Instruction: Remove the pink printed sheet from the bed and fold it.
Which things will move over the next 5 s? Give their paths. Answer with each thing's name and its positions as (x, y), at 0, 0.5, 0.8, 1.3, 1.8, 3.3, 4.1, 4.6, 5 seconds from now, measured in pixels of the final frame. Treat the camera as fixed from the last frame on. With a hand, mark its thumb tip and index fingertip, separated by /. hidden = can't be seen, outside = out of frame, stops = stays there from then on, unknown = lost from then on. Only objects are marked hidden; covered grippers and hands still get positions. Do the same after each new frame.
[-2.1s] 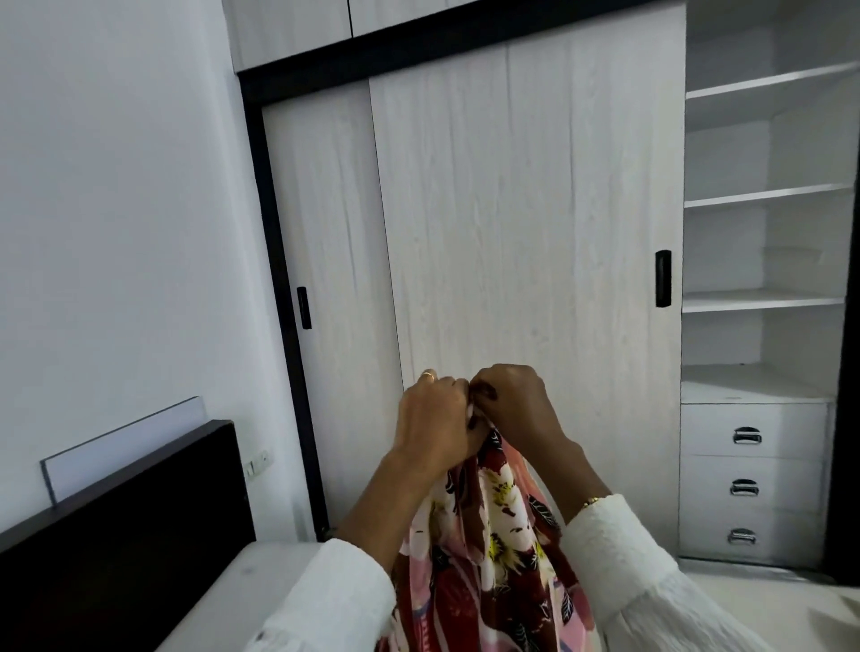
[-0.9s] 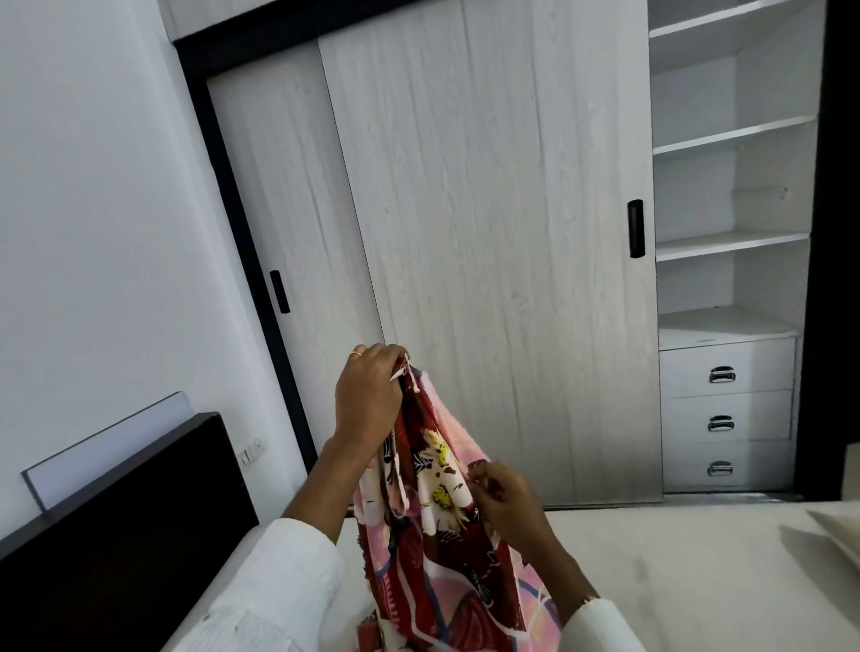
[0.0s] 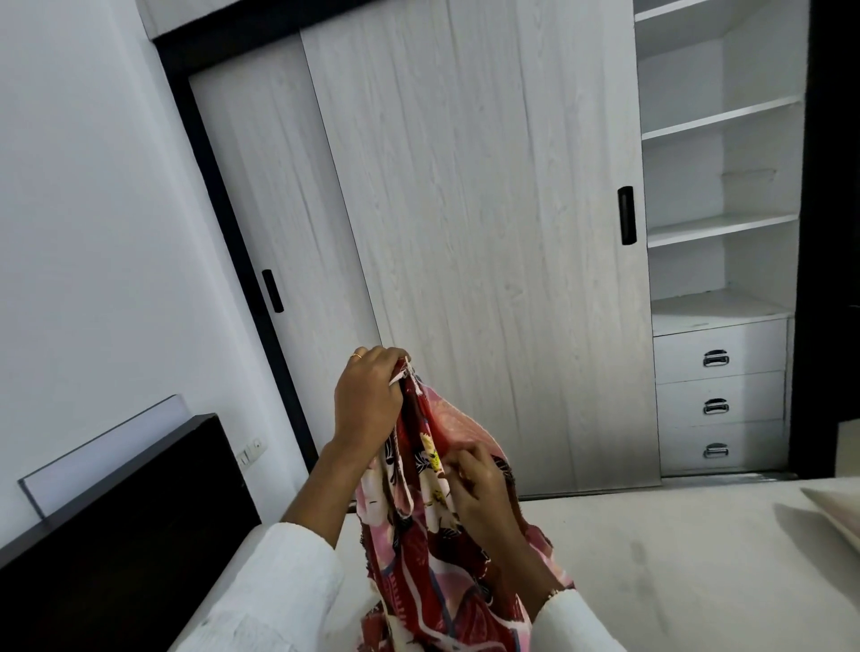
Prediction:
pink floral printed sheet: (430, 538) (430, 539) (437, 549) (466, 552) (446, 518) (399, 549) (396, 568) (403, 573) (400, 578)
left hand: (386, 371)/(400, 354) (385, 375)/(396, 356) (379, 380)/(391, 364) (362, 377)/(377, 364) (333, 311)/(342, 294) (310, 300)/(331, 283) (331, 355)/(353, 349) (353, 362)/(374, 350) (346, 357)/(362, 344)
right hand: (446, 466)/(439, 465) (447, 466)/(441, 446) (457, 485)/(457, 478) (537, 461)/(550, 475) (580, 588)/(598, 576) outside (384, 385)/(387, 386) (399, 417)/(385, 408) (425, 496)/(418, 482)

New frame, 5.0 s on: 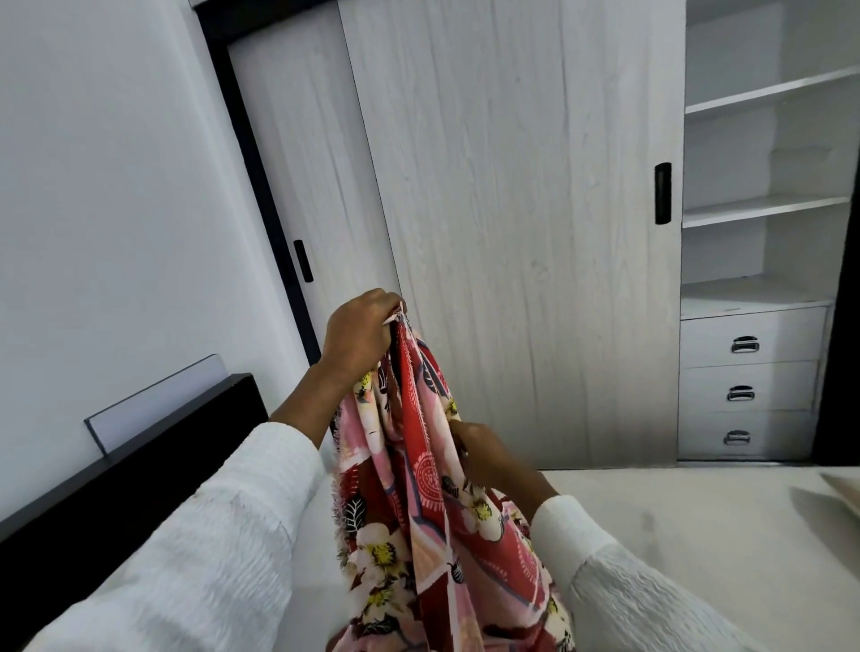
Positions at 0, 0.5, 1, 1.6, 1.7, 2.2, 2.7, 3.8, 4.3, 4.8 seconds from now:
pink floral printed sheet: (427, 511) (431, 515) (431, 520) (444, 543) (446, 550) (441, 540) (454, 540) (459, 460) (466, 481) (439, 498)
left hand: (385, 314)/(400, 304) (396, 327)/(412, 320) (371, 320)/(387, 306) (397, 313)/(411, 305) (406, 315)/(418, 307) (412, 312)/(422, 302) (364, 330)/(373, 322) (477, 323)/(460, 317) (435, 329)/(442, 331) (381, 316)/(398, 312)
right hand: (451, 446)/(444, 434) (430, 377)/(436, 375) (492, 448)/(494, 451) (474, 531)/(487, 531) (477, 544)/(475, 520) (443, 549)/(460, 544) (552, 460)/(546, 458) (473, 304)/(466, 310) (453, 325)/(455, 329) (473, 459)/(470, 465)

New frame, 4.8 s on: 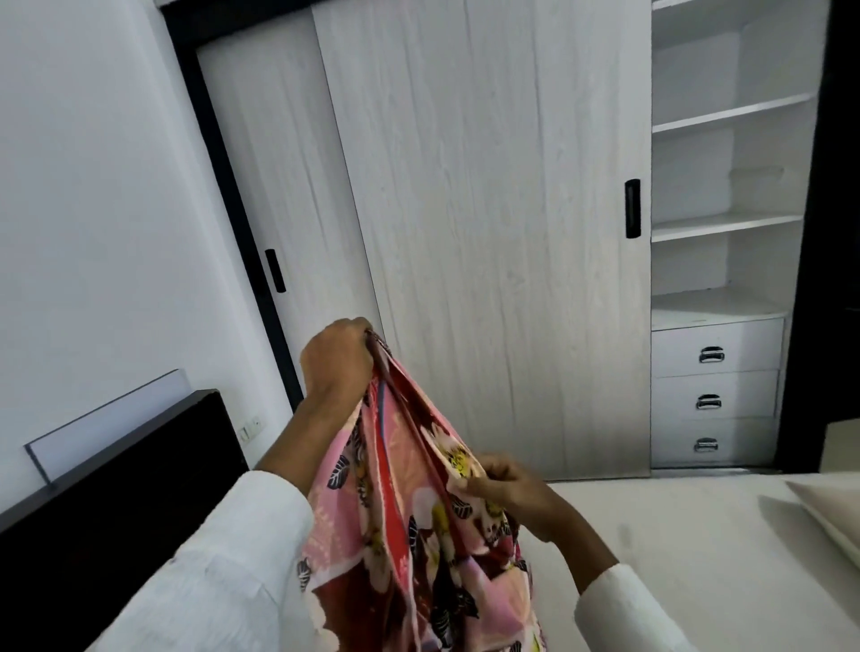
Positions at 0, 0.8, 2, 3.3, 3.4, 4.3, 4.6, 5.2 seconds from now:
pink floral printed sheet: (410, 531) (415, 503) (438, 523) (467, 559) (467, 557) (472, 576) (470, 570) (475, 566)
left hand: (350, 335)/(368, 330) (312, 257)/(330, 246) (310, 276)/(323, 268) (344, 338)/(354, 327) (340, 338)/(348, 327) (337, 355)/(344, 344) stops
right hand: (446, 489)/(444, 493) (541, 491)/(567, 487) (621, 524)/(642, 536) (664, 461)/(648, 454) (658, 454)/(637, 448) (712, 444)/(696, 433) (693, 441)/(685, 443) (742, 463)/(728, 447)

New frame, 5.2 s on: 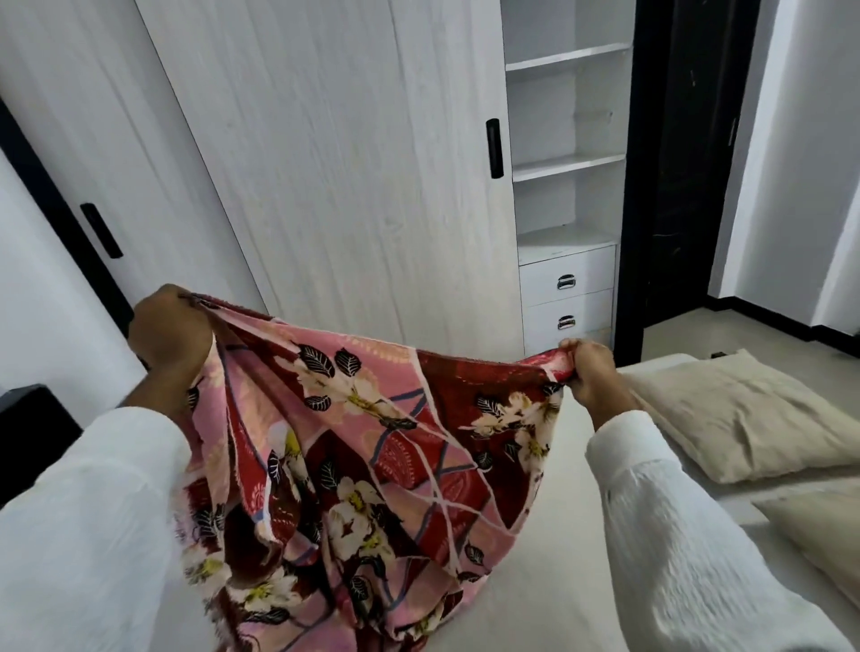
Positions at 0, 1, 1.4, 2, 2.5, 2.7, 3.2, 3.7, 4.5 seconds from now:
pink floral printed sheet: (360, 491) (357, 489) (376, 484) (418, 530) (383, 519) (385, 521) (386, 548) (385, 549) (389, 557)
left hand: (180, 307)/(182, 297) (183, 323)/(188, 315) (233, 288)/(253, 285) (323, 317)/(333, 298) (351, 374)/(337, 357) (365, 397)/(354, 386) (362, 422)/(344, 405) (361, 414)/(343, 403) (364, 384)/(369, 372)
right hand: (572, 357)/(561, 345) (595, 400)/(576, 399) (596, 454)/(589, 454) (466, 295)/(467, 293) (382, 366)/(372, 355) (379, 384)/(371, 374) (372, 408)/(372, 391) (367, 404)/(358, 382) (380, 388)/(381, 364)

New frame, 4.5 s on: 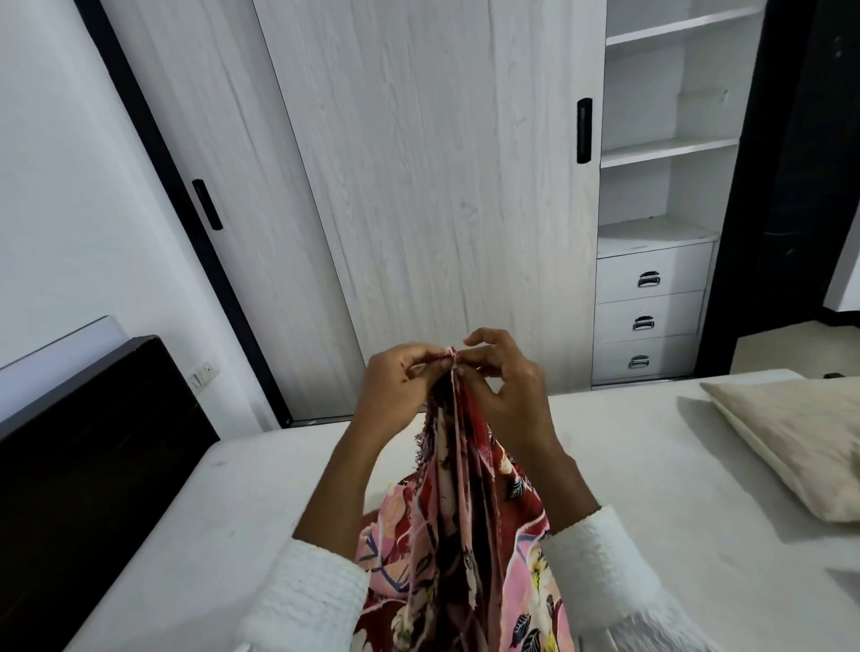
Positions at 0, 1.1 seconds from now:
pink floral printed sheet: (460, 531) (493, 465)
left hand: (445, 360)/(450, 349) (506, 192)/(512, 202)
right hand: (462, 365)/(464, 341) (488, 428)/(511, 435)

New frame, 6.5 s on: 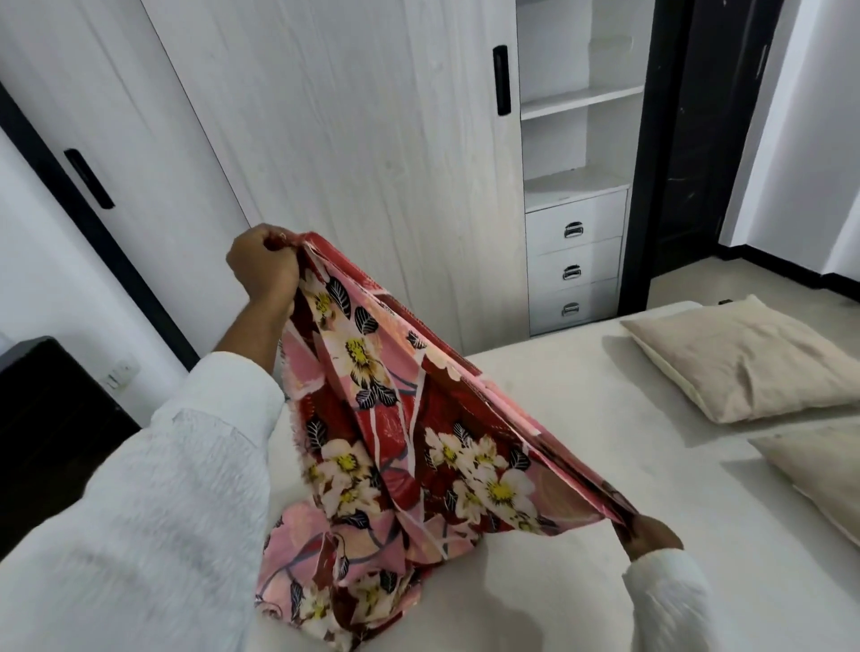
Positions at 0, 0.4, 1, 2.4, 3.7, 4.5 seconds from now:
pink floral printed sheet: (396, 450) (404, 448) (412, 501) (369, 437) (382, 474) (371, 497)
left hand: (285, 249)/(294, 233) (311, 234)/(316, 230) (397, 388)/(402, 387) (217, 277)/(227, 273) (375, 389)/(373, 397) (363, 402)/(367, 410)

